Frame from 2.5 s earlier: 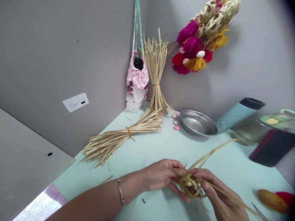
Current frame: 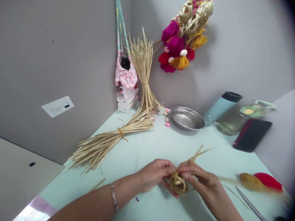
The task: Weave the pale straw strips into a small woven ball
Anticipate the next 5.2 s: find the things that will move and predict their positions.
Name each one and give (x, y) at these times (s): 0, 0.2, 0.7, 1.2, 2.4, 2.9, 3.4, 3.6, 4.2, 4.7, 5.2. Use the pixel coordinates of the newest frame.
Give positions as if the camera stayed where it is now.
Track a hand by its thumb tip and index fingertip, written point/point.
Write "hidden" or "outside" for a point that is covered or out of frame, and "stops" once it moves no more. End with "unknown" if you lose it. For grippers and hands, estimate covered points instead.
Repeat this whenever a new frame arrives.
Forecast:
small woven straw ball with loose strip ends: (178, 183) (179, 181) (171, 156) (180, 166) (182, 164) (182, 166) (185, 167) (185, 172) (181, 176) stops
left hand: (180, 168)/(176, 175) (179, 168)/(178, 173) (169, 149)/(167, 152) (178, 167)/(177, 165) (185, 169)/(179, 158) (180, 167)/(179, 157) (184, 171)/(184, 159) (180, 165)/(184, 162) (178, 164)/(178, 166) (179, 171)/(184, 166) (180, 172)/(183, 166)
right hand: (182, 173)/(177, 174) (183, 171)/(179, 173) (190, 166)/(189, 163) (187, 163)/(183, 168) (188, 170)/(189, 169) (198, 165)/(190, 165) (197, 163)/(192, 166) (197, 165)/(193, 171) (191, 168)/(188, 174) (192, 170)/(189, 175) (193, 175)/(188, 175)

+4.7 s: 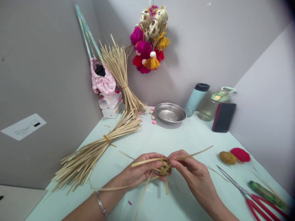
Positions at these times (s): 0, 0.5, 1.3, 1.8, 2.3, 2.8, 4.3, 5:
small woven straw ball with loose strip ends: (165, 167) (163, 167) (168, 165) (164, 170) (164, 166) (157, 156) (161, 160) (161, 159)
left hand: (162, 164)/(167, 159) (163, 165)/(166, 159) (164, 166)/(166, 156) (170, 185)/(162, 163) (171, 177)/(166, 161) (162, 165)/(157, 150) (166, 171)/(163, 154) (165, 166)/(162, 151)
right hand: (172, 161)/(170, 166) (173, 165)/(168, 167) (171, 158)/(171, 162) (168, 162)/(169, 168) (180, 155)/(177, 161) (176, 164)/(180, 179) (185, 149)/(182, 153) (171, 168)/(172, 176)

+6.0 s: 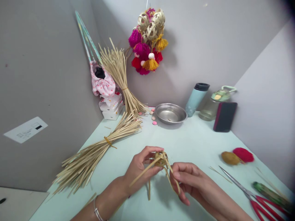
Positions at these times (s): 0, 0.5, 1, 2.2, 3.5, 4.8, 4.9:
small woven straw ball with loose strip ends: (160, 160) (163, 163) (166, 167) (165, 165) (162, 162) (177, 150) (177, 150)
left hand: (164, 168)/(163, 151) (166, 172)/(166, 156) (170, 180)/(167, 161) (165, 163)/(165, 160) (158, 161)/(164, 155) (137, 142)/(136, 134) (152, 151)/(151, 144)
right hand: (170, 172)/(176, 185) (173, 170)/(180, 183) (173, 158)/(181, 175) (173, 156)/(167, 153) (169, 161)/(165, 161) (181, 158)/(181, 146) (182, 158)/(183, 145)

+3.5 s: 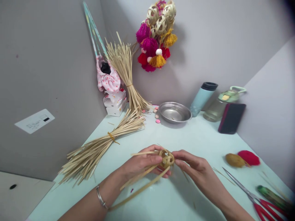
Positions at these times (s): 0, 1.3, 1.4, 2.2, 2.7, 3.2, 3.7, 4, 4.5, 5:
small woven straw ball with loose strip ends: (167, 160) (182, 149) (183, 148) (162, 155) stops
left hand: (163, 159)/(168, 153) (142, 139)/(141, 131) (156, 149)/(155, 142) (162, 152)/(162, 144) (161, 152)/(162, 144) (162, 153)/(164, 147) (161, 152)/(164, 146) (162, 154)/(165, 148) (164, 155)/(163, 147) (163, 153)/(162, 146)
right hand: (174, 159)/(169, 159) (186, 157)/(187, 145) (187, 157)/(189, 145) (183, 162)/(180, 164) (172, 170)/(178, 182) (171, 170)/(177, 181) (172, 172)/(179, 182) (172, 171)/(178, 182) (175, 169)/(179, 179) (175, 168)/(181, 178)

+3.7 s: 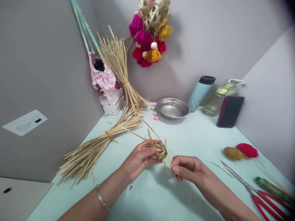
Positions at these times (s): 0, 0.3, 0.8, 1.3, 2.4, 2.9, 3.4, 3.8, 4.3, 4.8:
small woven straw ball with loose strip ends: (159, 151) (160, 153) (160, 151) (160, 151) (163, 154) (164, 156) (171, 170) (172, 174) (181, 190) (169, 166)
left hand: (158, 149)/(161, 143) (160, 150)/(163, 144) (161, 151)/(160, 143) (160, 150)/(160, 143) (161, 150)/(163, 145) (162, 151)/(164, 147) (170, 165)/(172, 160) (171, 169)/(173, 164) (181, 188)/(183, 176) (171, 167)/(170, 157)
right hand: (170, 168)/(177, 178) (169, 167)/(175, 178) (172, 165)/(176, 175) (173, 164)/(179, 174) (170, 159)/(172, 169) (170, 157)/(176, 169) (173, 156)/(175, 162) (174, 153)/(177, 159) (185, 142)/(183, 149) (175, 152)/(176, 159)

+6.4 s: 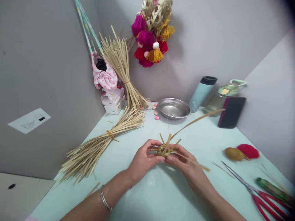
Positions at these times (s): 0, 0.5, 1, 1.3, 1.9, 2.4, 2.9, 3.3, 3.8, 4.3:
small woven straw ball with loose strip ends: (164, 151) (163, 151) (167, 154) (167, 154) (165, 152) (164, 150) (166, 156) (164, 154) (161, 154) (166, 161)
left hand: (167, 159)/(162, 146) (164, 154)/(162, 144) (166, 162)/(166, 148) (163, 158)/(168, 147) (162, 153)/(164, 145) (159, 147)/(163, 143) (167, 161)/(170, 147) (162, 152)/(168, 147) (163, 153)/(166, 147) (168, 159)/(174, 156)
right hand: (169, 154)/(166, 148) (169, 152)/(165, 151) (178, 147)/(174, 147) (177, 149)/(173, 148) (177, 148)/(176, 148) (175, 151)/(172, 149) (173, 152)/(173, 153) (177, 153)/(175, 153) (183, 147)/(181, 150) (174, 159)/(172, 162)

